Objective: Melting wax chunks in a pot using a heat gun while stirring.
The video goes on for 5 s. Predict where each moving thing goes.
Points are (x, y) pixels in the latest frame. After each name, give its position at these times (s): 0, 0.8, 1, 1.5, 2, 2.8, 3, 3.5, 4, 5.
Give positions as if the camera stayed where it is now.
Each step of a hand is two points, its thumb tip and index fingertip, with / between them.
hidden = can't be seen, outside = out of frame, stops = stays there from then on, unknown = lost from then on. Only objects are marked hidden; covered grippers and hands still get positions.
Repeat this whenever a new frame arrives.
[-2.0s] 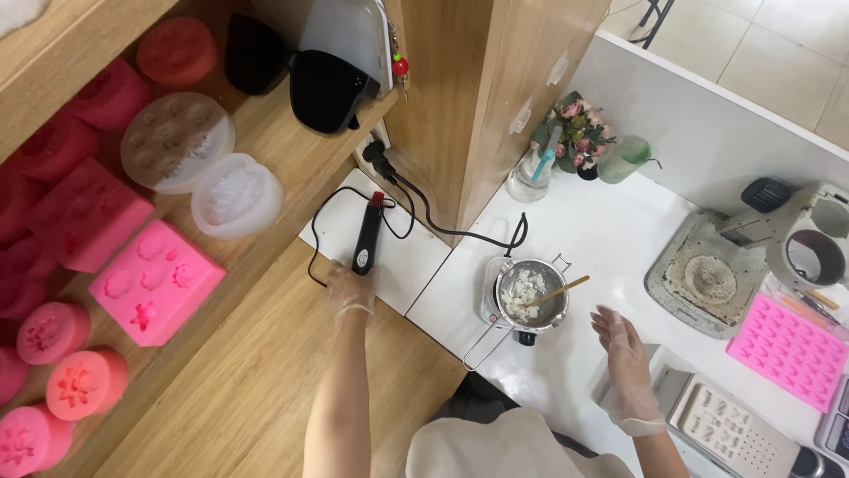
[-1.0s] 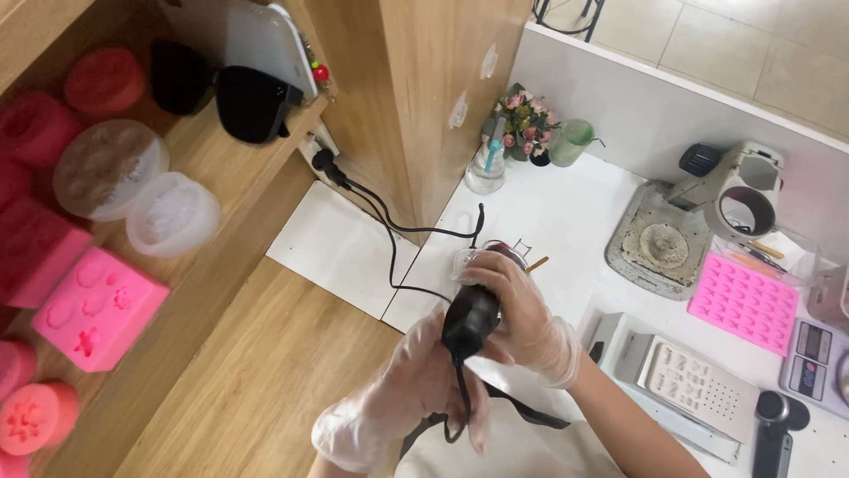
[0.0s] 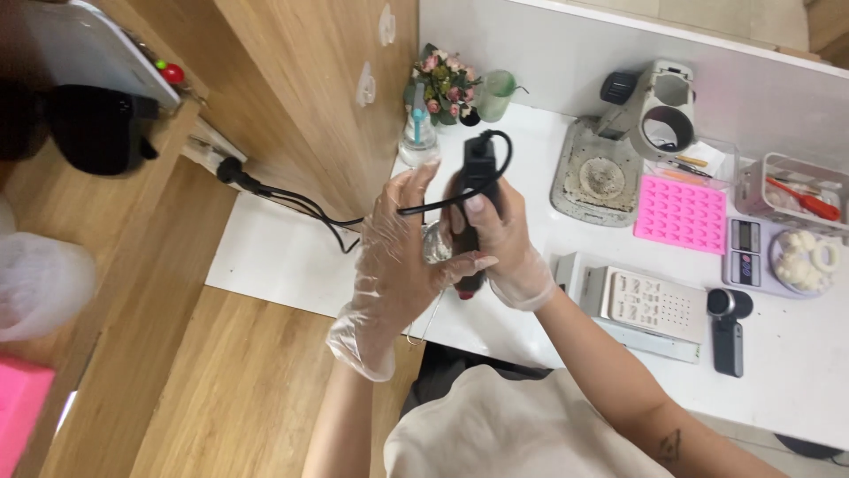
black heat gun: (475, 206) (460, 192) (450, 201) (437, 191) (409, 206) (408, 209) (409, 210) (411, 210) (412, 208) (392, 213)
gold stirring spoon: (456, 238) (456, 238) (458, 239) (462, 243) (465, 245) (467, 248) (465, 254) (462, 233) (455, 232) (459, 248)
left hand: (494, 263)/(440, 162) (422, 252)/(379, 192) (432, 245)/(393, 184) (452, 234)/(424, 222) (437, 231)/(418, 218) (442, 230)/(422, 219) (443, 230)/(423, 220) (441, 226)/(421, 221) (440, 228)/(421, 218) (435, 226)/(401, 214)
right hand: (459, 191)/(454, 205) (422, 219)/(442, 192) (417, 209)/(436, 195) (428, 202)/(442, 159) (472, 225)/(476, 217) (485, 247)/(478, 247) (479, 251)/(473, 252) (482, 208)/(467, 216) (471, 206)/(457, 214) (468, 250)/(468, 251)

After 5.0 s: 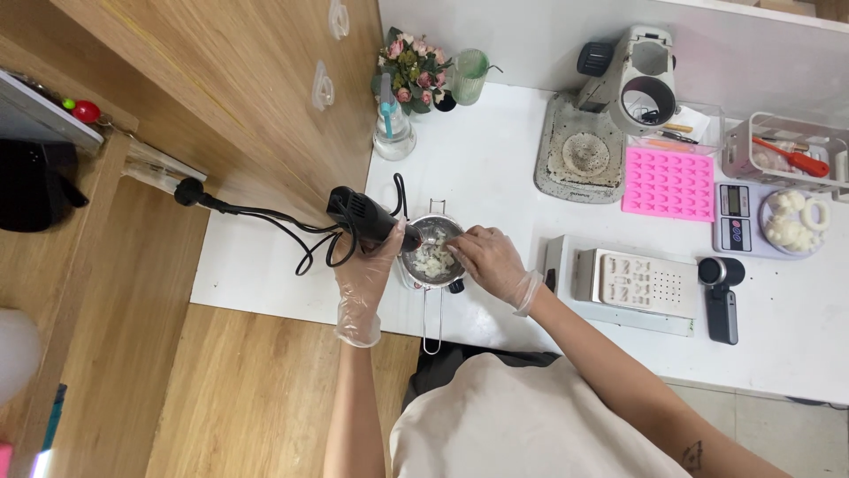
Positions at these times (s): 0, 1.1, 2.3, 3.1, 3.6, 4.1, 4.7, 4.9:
black heat gun: (370, 219) (359, 219) (366, 222) (376, 228) (373, 232) (378, 241) (369, 249) (364, 248)
left hand: (416, 229)/(380, 218) (410, 220)/(379, 213) (414, 220)/(384, 213) (417, 236)/(389, 221) (421, 236)/(386, 223) (425, 243)/(393, 235) (406, 247)/(385, 241) (398, 255)/(381, 240)
right hand: (454, 249)/(454, 249) (457, 244)/(457, 245) (458, 264)/(450, 261) (464, 265)/(465, 266) (469, 259)/(467, 259) (479, 252)/(470, 254) (463, 260)/(461, 261) (458, 257)/(456, 257)

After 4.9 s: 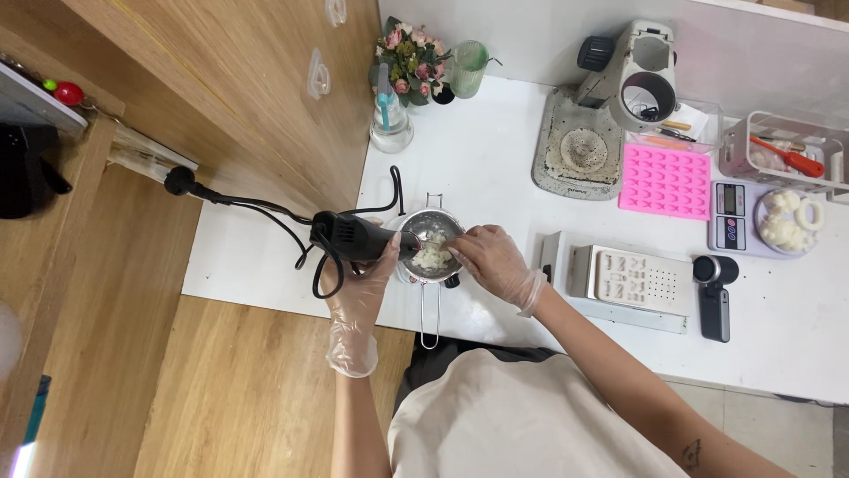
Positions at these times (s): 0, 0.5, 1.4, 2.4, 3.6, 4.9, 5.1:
black heat gun: (358, 238) (352, 248) (357, 256) (391, 251) (384, 251) (404, 220) (407, 225)
gold stirring spoon: (443, 247) (458, 240) (454, 243) (465, 251) (472, 263) (460, 246) (457, 247)
left hand: (393, 245)/(376, 230) (398, 240)/(373, 233) (399, 248)/(375, 236) (418, 255)/(393, 234) (420, 240)/(394, 231) (419, 238)/(410, 210) (415, 241)/(412, 208)
right hand: (454, 248)/(451, 248) (473, 242)/(468, 242) (466, 245)/(467, 245) (484, 257)/(483, 264) (495, 270)/(484, 268) (475, 252)/(471, 250) (473, 253)/(470, 250)

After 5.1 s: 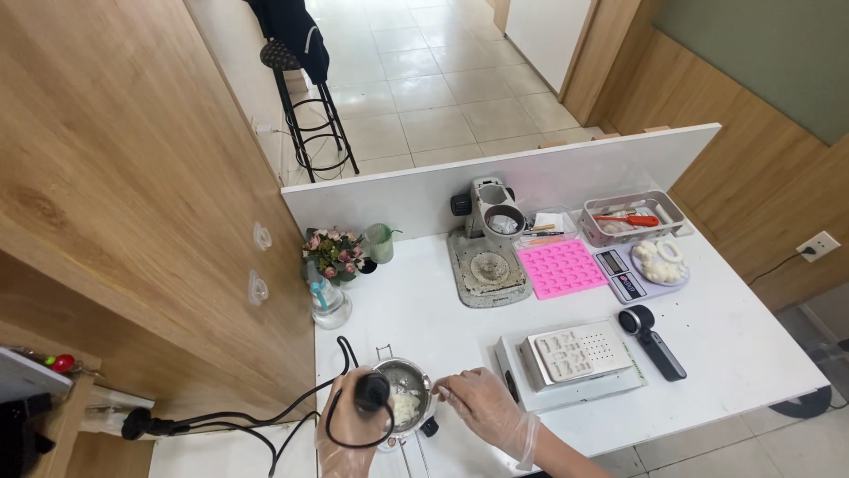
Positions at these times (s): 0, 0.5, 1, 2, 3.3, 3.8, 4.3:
black heat gun: (373, 393) (364, 378) (354, 403) (362, 428) (360, 418) (349, 423) (354, 430)
gold stirring spoon: (426, 393) (424, 391) (424, 380) (430, 378) (422, 397) (419, 375) (414, 375)
left hand: (387, 406)/(372, 374) (389, 387)/(370, 384) (380, 395)/(358, 403) (391, 423)/(368, 427) (394, 408)/(366, 420) (381, 409)/(359, 419) (385, 412)/(358, 424)
right hand: (441, 392)/(439, 390) (442, 392)/(436, 388) (441, 382)/(434, 378) (440, 372)/(436, 372) (432, 378)/(434, 390) (431, 362)/(431, 377) (423, 355)/(422, 370)

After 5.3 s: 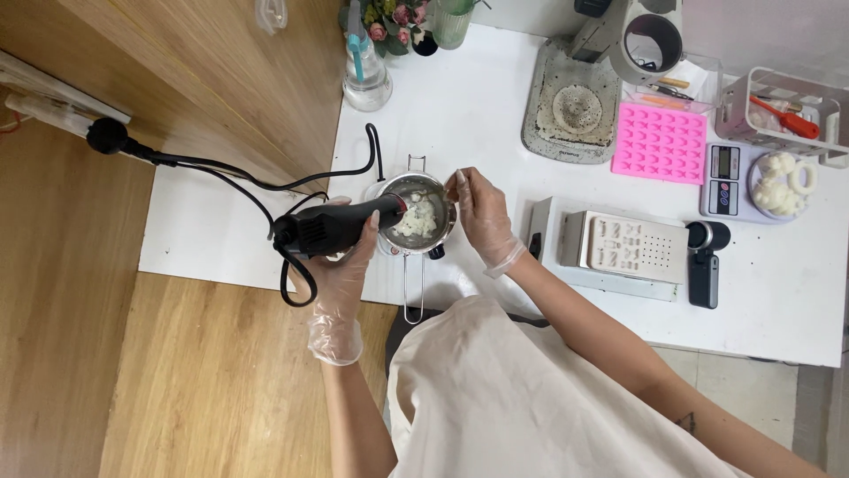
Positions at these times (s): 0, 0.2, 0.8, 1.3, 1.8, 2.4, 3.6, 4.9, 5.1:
gold stirring spoon: (439, 193) (439, 195) (436, 201) (431, 210) (434, 206) (437, 203) (427, 203) (426, 218) (430, 219)
left hand: (381, 216)/(349, 199) (379, 214)/(347, 200) (383, 212)/(351, 198) (376, 213)/(343, 198) (381, 215)/(349, 199) (384, 211)/(351, 194) (373, 216)/(353, 199) (387, 214)/(358, 215) (391, 213)/(358, 217)
right hand: (456, 174)/(446, 187) (448, 182)/(446, 193) (443, 190)/(443, 204) (444, 193)/(439, 206) (461, 186)/(448, 199) (456, 190)/(445, 202) (438, 201)/(433, 212) (438, 212)/(441, 221) (443, 212)/(445, 220)

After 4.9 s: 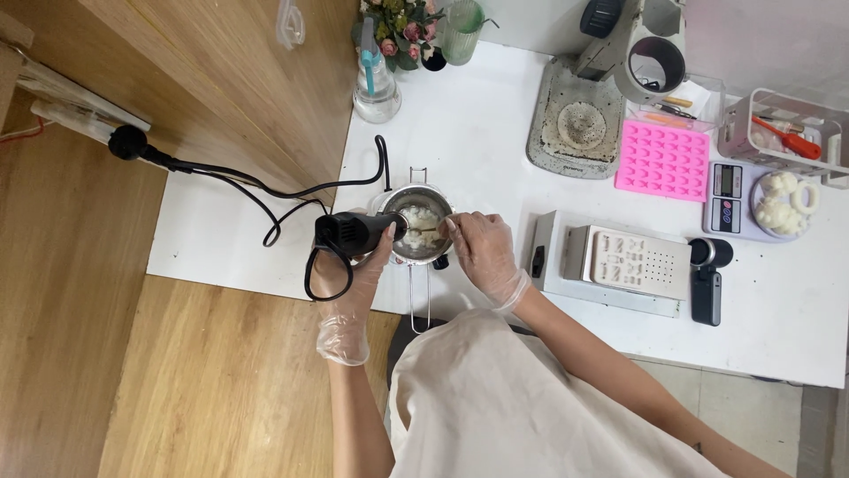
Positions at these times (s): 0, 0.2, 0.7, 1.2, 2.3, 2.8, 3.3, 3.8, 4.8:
black heat gun: (356, 232) (359, 230) (364, 226) (362, 228) (359, 233) (354, 234) (375, 222) (372, 222) (355, 225)
gold stirring spoon: (432, 228) (437, 229) (443, 226) (443, 220) (441, 218) (445, 218) (450, 212) (456, 213) (453, 222)
left hand: (395, 224)/(366, 225) (399, 223)/(366, 226) (402, 224)/(369, 229) (403, 222)/(370, 228) (399, 221)/(370, 228) (394, 235)/(363, 242) (415, 230)/(384, 231) (414, 212)/(375, 211) (391, 215)/(354, 210)
right hand: (444, 223)/(447, 232) (449, 222)/(451, 231) (456, 215)/(458, 226) (455, 217)/(457, 221) (449, 215)/(451, 218) (454, 214)/(457, 225) (465, 202)/(462, 214) (483, 205)/(471, 215) (478, 215)/(468, 227)

